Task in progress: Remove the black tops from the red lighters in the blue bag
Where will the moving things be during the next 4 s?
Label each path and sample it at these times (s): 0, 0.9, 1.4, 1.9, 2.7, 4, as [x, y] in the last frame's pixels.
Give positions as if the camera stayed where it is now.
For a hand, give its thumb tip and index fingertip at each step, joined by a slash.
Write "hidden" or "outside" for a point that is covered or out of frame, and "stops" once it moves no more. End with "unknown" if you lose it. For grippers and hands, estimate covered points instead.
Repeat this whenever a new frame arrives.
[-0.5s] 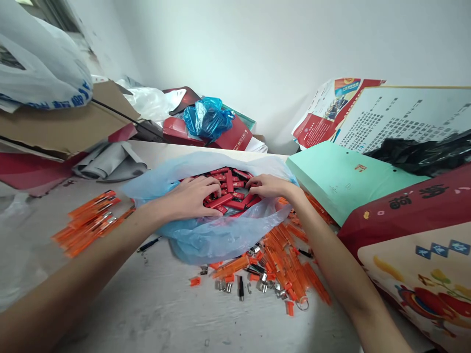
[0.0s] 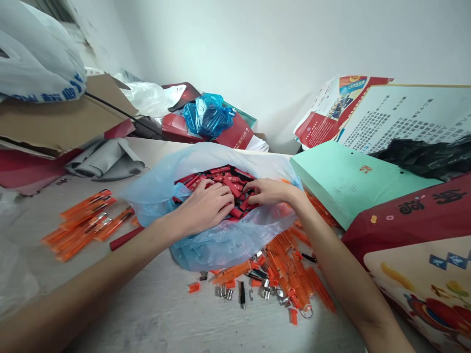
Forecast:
red lighter: hidden [248, 197] [237, 218] [235, 238] [241, 239] [253, 239]
small black lighter part: hidden hidden [224, 215] [209, 233] [206, 228] hidden
left hand: [234, 203]/[232, 207] [237, 204]/[234, 205] [227, 219]/[218, 222] [213, 236]/[224, 227] [212, 232]/[218, 219] [236, 197]/[232, 201]
right hand: [247, 203]/[243, 198] [243, 194]/[242, 191] [235, 221]/[231, 213] [232, 244]/[219, 234] [232, 242]/[227, 231] [235, 237]/[240, 243]

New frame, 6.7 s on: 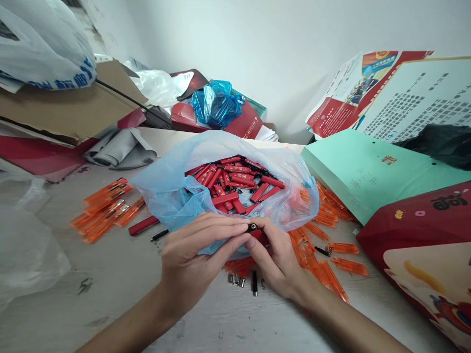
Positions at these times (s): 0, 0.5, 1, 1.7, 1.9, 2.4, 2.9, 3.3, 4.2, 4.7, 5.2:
red lighter: [256, 233] [256, 238] [249, 245] [249, 246] [248, 245] [235, 242] [195, 231] [200, 238] [201, 233] [194, 234] [191, 235]
left hand: [245, 235]/[251, 234] [245, 239]/[252, 239] [248, 238]/[245, 233] [252, 240]/[244, 240] [251, 240]/[241, 240] [238, 224]/[222, 219] [211, 198]/[209, 213] [211, 207]/[219, 223] [208, 213]/[218, 224] [215, 225]/[218, 234] [211, 223]/[215, 229]
right hand: [247, 241]/[239, 227] [246, 247]/[238, 241] [239, 276]/[234, 256] [236, 287]/[242, 262] [233, 290]/[243, 263] [225, 266]/[222, 254] [251, 191]/[253, 193] [247, 192]/[248, 194] [221, 236]/[227, 240] [222, 239]/[220, 244] [217, 237]/[212, 224]

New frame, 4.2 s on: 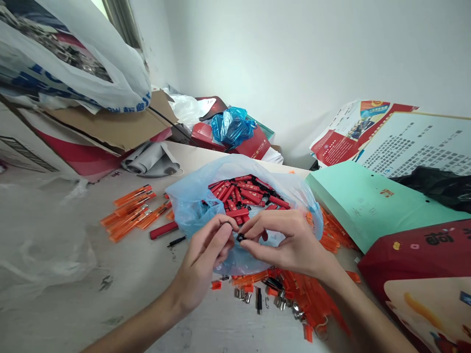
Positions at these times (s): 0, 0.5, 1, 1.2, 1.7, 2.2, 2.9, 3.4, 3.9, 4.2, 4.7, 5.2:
red lighter: [223, 240] [218, 240] [216, 242] [220, 238] [225, 249] [225, 252] [225, 252] [223, 246] [221, 253] [219, 254] [220, 251] [220, 259]
black lighter cap: [240, 237] [241, 237] [242, 234] [242, 236] [239, 242] [242, 245] [238, 245] [236, 240] [234, 236] [232, 236] [230, 245] [230, 252]
left hand: [232, 223]/[236, 235] [237, 234]/[236, 243] [234, 232]/[234, 239] [226, 235]/[234, 243] [232, 248]/[242, 252] [235, 250]/[242, 261] [232, 251]/[242, 258] [235, 241]/[242, 248] [235, 222]/[234, 245] [235, 223]/[233, 244] [227, 247]/[231, 266] [224, 263]/[233, 270]
right hand: [243, 245]/[248, 248] [245, 247]/[245, 250] [241, 245]/[239, 233] [239, 246]/[240, 237] [242, 250]/[244, 253] [242, 253]/[249, 254] [245, 256]/[243, 260] [244, 250]/[238, 249] [237, 251]/[229, 236] [234, 250]/[229, 236] [237, 257]/[233, 252] [239, 260]/[232, 264]

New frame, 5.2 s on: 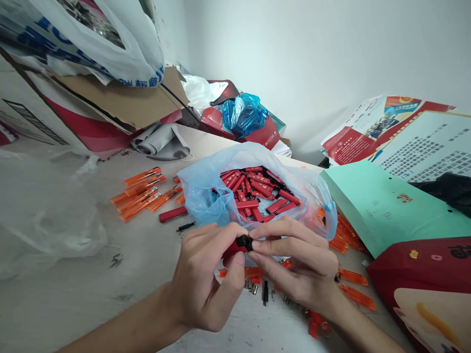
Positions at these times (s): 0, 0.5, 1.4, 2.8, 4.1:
red lighter: [234, 249] [233, 251] [231, 265] [236, 256] [233, 262]
black lighter cap: [247, 243] [246, 244] [247, 267] [248, 253] [244, 263]
left hand: [239, 254]/[248, 261] [240, 256]/[244, 263] [240, 282]/[247, 284] [239, 261]/[251, 267] [246, 270]/[242, 272]
right hand: [256, 252]/[251, 256] [255, 256]/[250, 261] [250, 276]/[254, 281] [251, 265]/[256, 264] [254, 268]/[249, 275]

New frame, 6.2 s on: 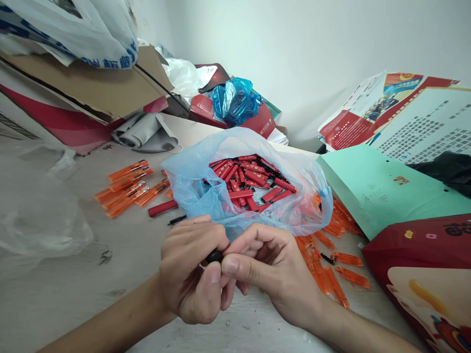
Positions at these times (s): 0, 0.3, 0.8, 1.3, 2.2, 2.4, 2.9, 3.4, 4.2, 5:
red lighter: [211, 260] [215, 260] [225, 238] [227, 239] [234, 222] [232, 225] [269, 224] [282, 209] [270, 217] [257, 232]
black lighter cap: [216, 256] [218, 256] [234, 218] [233, 220] [238, 212] [243, 216] [273, 207] [286, 195] [273, 203] [256, 220]
left hand: [228, 263]/[216, 276] [237, 265]/[224, 277] [231, 221]/[234, 241] [234, 220]/[239, 235] [236, 215]/[251, 210] [234, 222]/[255, 211] [250, 241]/[257, 203] [247, 242]/[259, 225] [250, 234]/[256, 216] [257, 226]/[259, 229]
right hand: [218, 284]/[232, 270] [220, 286]/[234, 268] [232, 235]/[237, 218] [232, 236]/[232, 224] [238, 223]/[232, 206] [239, 229]/[223, 231] [280, 207]/[256, 233] [288, 192]/[283, 221] [275, 200]/[270, 227] [259, 216]/[259, 245]

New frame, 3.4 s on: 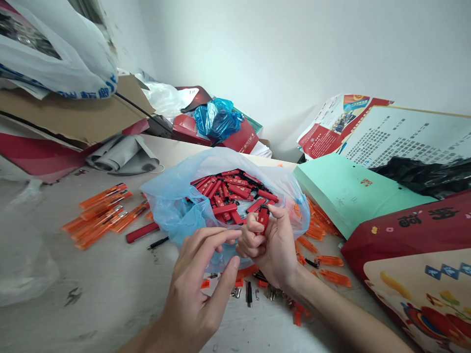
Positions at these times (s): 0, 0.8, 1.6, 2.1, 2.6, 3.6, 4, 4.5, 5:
red lighter: [262, 222] [252, 231] [240, 247] [236, 249] [230, 250] [238, 251] [236, 253] [244, 258] [245, 255]
black lighter cap: [265, 208] [254, 217] [239, 235] [234, 236] [228, 237] [237, 241] [235, 244] [244, 253] [246, 249]
left hand: [230, 258]/[241, 239] [233, 250]/[238, 231] [239, 240]/[243, 243] [238, 238]/[240, 236] [234, 239]/[236, 238] [233, 248]/[237, 240] [234, 251]/[239, 242] [238, 257]/[238, 256] [238, 258]/[232, 263]
right hand: [266, 205]/[263, 233] [255, 214]/[253, 241] [241, 230]/[243, 260] [237, 228]/[238, 259] [233, 228]/[232, 259] [238, 233]/[239, 259] [241, 239]/[235, 270] [248, 247]/[238, 270] [249, 243]/[238, 267]

